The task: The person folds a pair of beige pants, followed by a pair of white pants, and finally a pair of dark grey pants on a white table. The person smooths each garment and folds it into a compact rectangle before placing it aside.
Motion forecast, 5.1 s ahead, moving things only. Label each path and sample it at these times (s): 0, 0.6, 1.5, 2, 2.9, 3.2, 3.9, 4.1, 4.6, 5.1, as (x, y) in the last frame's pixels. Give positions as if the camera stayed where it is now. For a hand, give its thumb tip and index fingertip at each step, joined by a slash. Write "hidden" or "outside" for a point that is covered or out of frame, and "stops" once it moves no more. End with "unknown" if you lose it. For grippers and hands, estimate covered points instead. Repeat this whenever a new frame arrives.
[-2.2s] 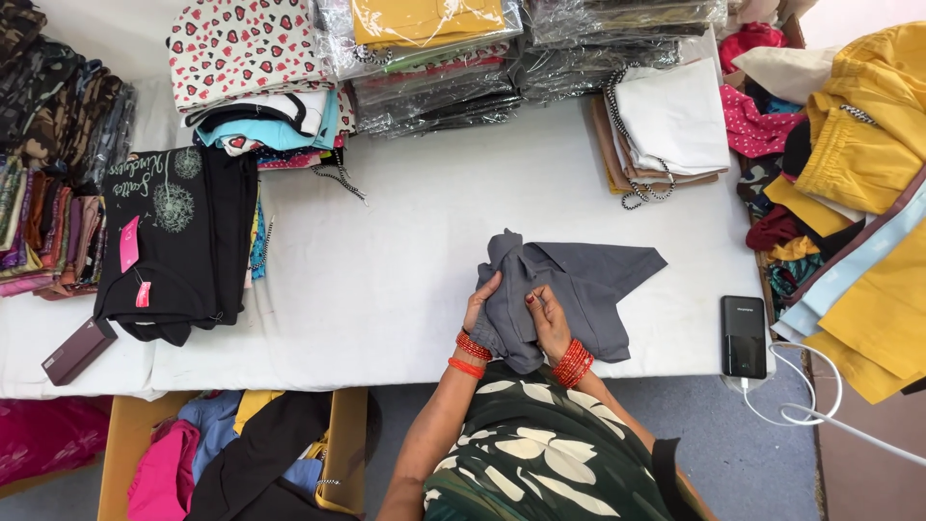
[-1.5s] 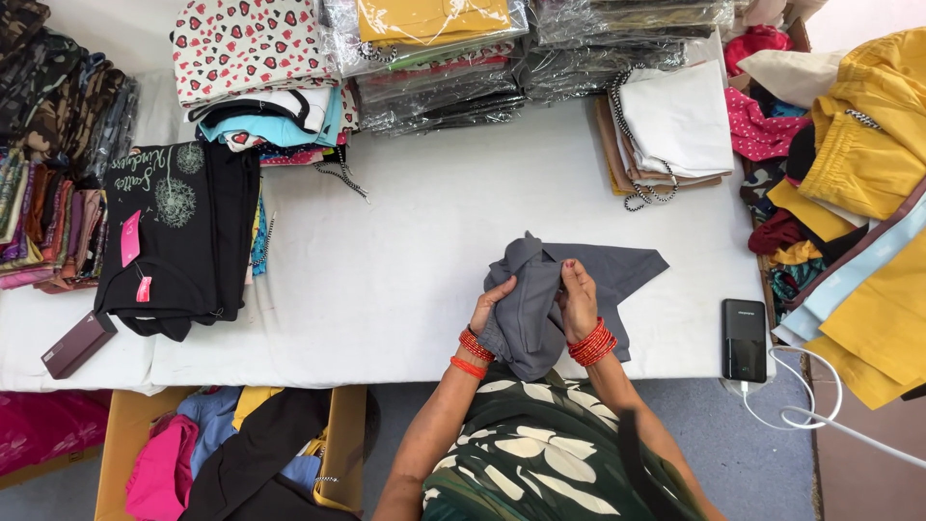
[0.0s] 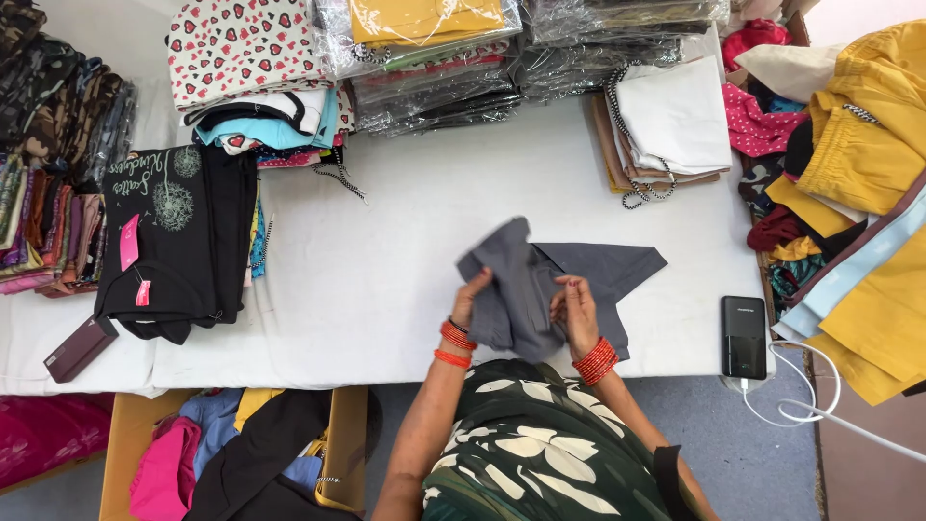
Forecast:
dark grey pants: (538, 289) (506, 265) (487, 245) (493, 256) (505, 239) (499, 257) (520, 198) (486, 127) (505, 238) (502, 270)
left hand: (489, 273)/(507, 271) (348, 289)/(368, 275) (369, 298)/(369, 286) (345, 303)/(326, 267) (381, 257)/(356, 233) (398, 244)/(404, 192) (351, 159)/(367, 131) (310, 129)/(317, 106) (368, 293)/(381, 287) (369, 342)/(383, 337)
right hand: (569, 281)/(555, 285) (573, 314)/(593, 296) (616, 179)/(638, 146) (542, 308)/(547, 270) (640, 252)/(633, 247) (651, 271)/(642, 270) (712, 194)/(708, 194) (724, 171)/(713, 168) (659, 291)/(648, 280) (675, 316)/(653, 304)

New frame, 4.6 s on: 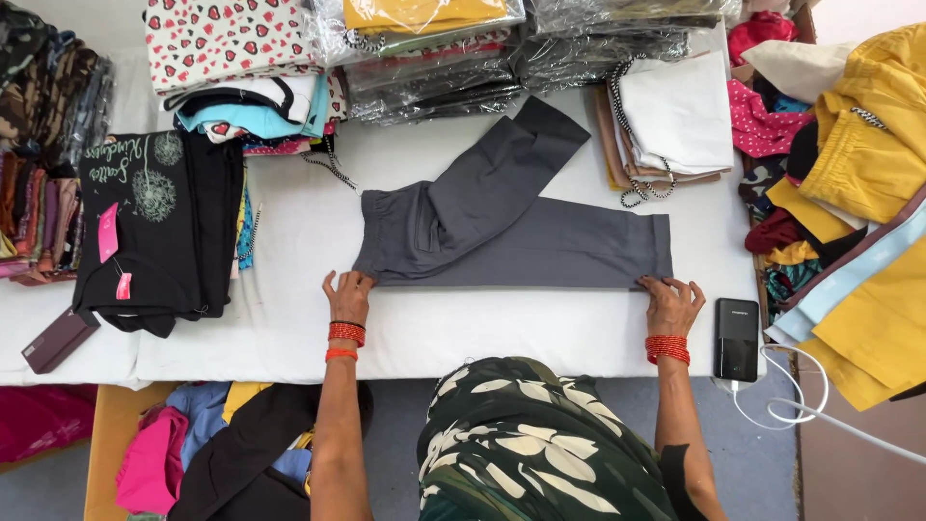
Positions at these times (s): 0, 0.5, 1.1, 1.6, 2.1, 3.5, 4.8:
dark grey pants: (499, 232) (495, 264) stops
left hand: (358, 287)/(372, 281) (359, 338)/(374, 332) (513, 301)/(525, 287) (502, 297)/(503, 265) (501, 298)/(502, 267) (476, 246)/(467, 256) (379, 333)/(388, 319)
right hand: (654, 289)/(644, 277) (670, 314)/(647, 301) (642, 259)/(663, 261) (649, 258)/(680, 246) (609, 267)/(638, 240) (576, 252)/(593, 222) (656, 282)/(686, 266)

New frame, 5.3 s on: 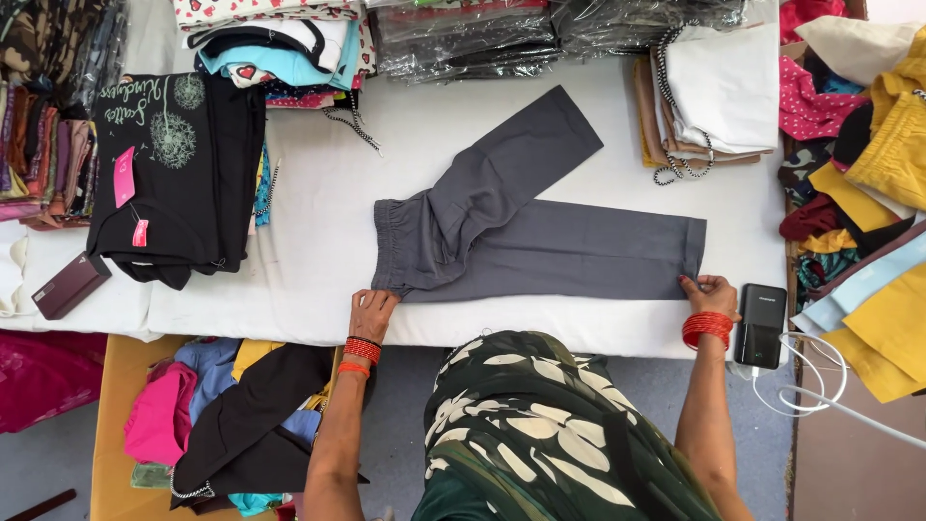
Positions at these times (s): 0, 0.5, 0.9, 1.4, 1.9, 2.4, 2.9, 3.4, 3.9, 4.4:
dark grey pants: (518, 234) (517, 241) (514, 235) (514, 235) (514, 235) (521, 230) (516, 228) (521, 239) (543, 242) (543, 248)
left hand: (385, 305)/(396, 297) (390, 321)/(399, 313) (503, 281)/(508, 268) (502, 269)/(491, 247) (493, 264)/(508, 245) (480, 270)/(481, 263) (451, 300)/(439, 280) (427, 292)/(426, 275) (409, 294)/(419, 290) (398, 294)/(406, 288)
right hand: (682, 278)/(702, 280) (686, 284)/(708, 282) (578, 266)/(592, 236) (653, 244)/(681, 216) (637, 241)/(655, 208) (567, 189)/(562, 168) (593, 188)/(596, 163) (591, 165)/(588, 151) (693, 262)/(695, 238) (704, 266)/(694, 250)

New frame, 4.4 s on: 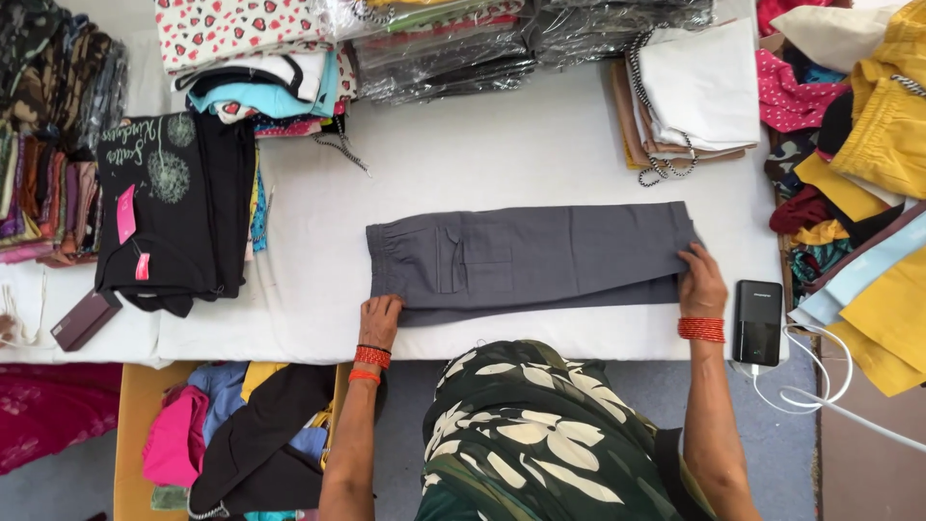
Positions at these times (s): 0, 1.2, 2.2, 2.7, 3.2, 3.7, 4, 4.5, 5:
left hand: (394, 309)/(401, 303) (438, 254)/(461, 240) (470, 237)/(467, 235) (467, 238)/(464, 235) (448, 231)/(444, 232) (384, 228)/(387, 222) (384, 237)/(387, 213) (401, 316)/(376, 293) (457, 260)/(446, 235)
right hand: (695, 268)/(684, 251) (477, 294)/(456, 283) (462, 285)/(473, 289) (465, 289)/(474, 308) (461, 289)/(446, 261) (459, 296)/(446, 254) (458, 298)/(455, 245) (459, 299)/(459, 245) (458, 297)/(448, 258)

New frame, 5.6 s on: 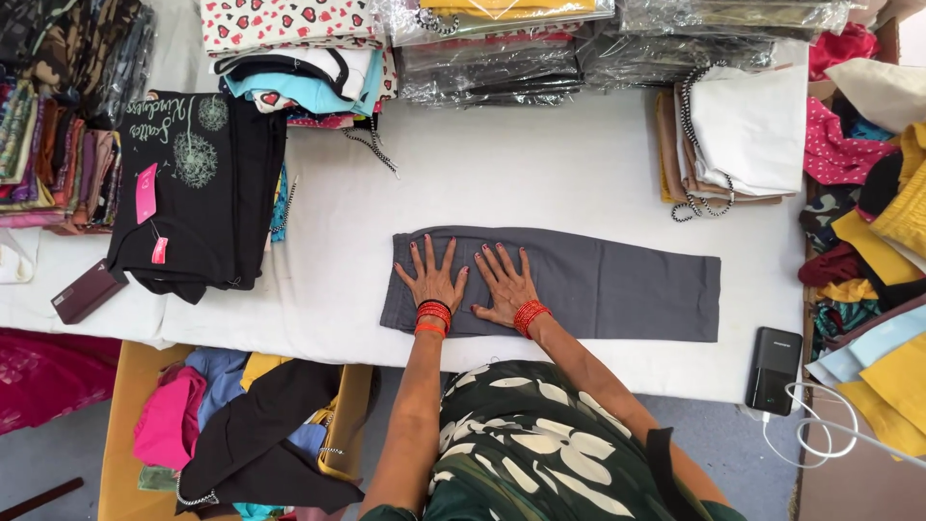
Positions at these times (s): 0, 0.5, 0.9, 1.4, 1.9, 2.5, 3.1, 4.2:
left hand: (465, 267)/(451, 238) (486, 267)/(479, 243) (469, 277)/(478, 246) (475, 303)/(480, 248) (497, 292)/(481, 251) (496, 238)/(494, 229) (509, 234)/(508, 231) (548, 278)/(551, 250)
right hand: (473, 310)/(477, 255) (473, 311)/(479, 258) (470, 308)/(474, 256) (468, 310)/(479, 254) (540, 274)/(551, 235) (649, 249)/(670, 224) (680, 262)/(691, 249) (557, 301)/(573, 264)

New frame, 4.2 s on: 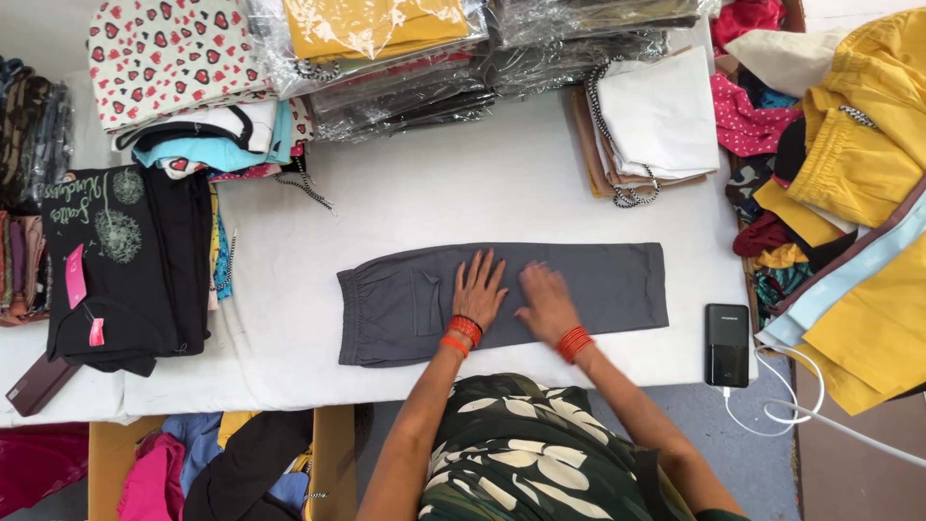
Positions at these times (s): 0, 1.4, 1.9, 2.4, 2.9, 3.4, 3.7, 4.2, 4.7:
dark grey pants: (506, 297) (507, 294) (500, 295) (511, 350) (507, 293) stops
left hand: (505, 289)/(503, 261) (372, 349)/(342, 347) (350, 321)/(317, 296) (302, 347)/(304, 345) (355, 290)/(323, 277) (372, 340)/(341, 326) (373, 346)/(334, 311) (481, 322)/(469, 286) (439, 329)/(406, 297)
right hand: (517, 310)/(526, 271) (622, 325)/(661, 295) (588, 328)/(609, 281) (687, 299)/(694, 292) (648, 238)/(663, 239) (645, 282)/(675, 255) (641, 276)/(672, 248) (491, 316)/(489, 282) (629, 241)/(659, 213)

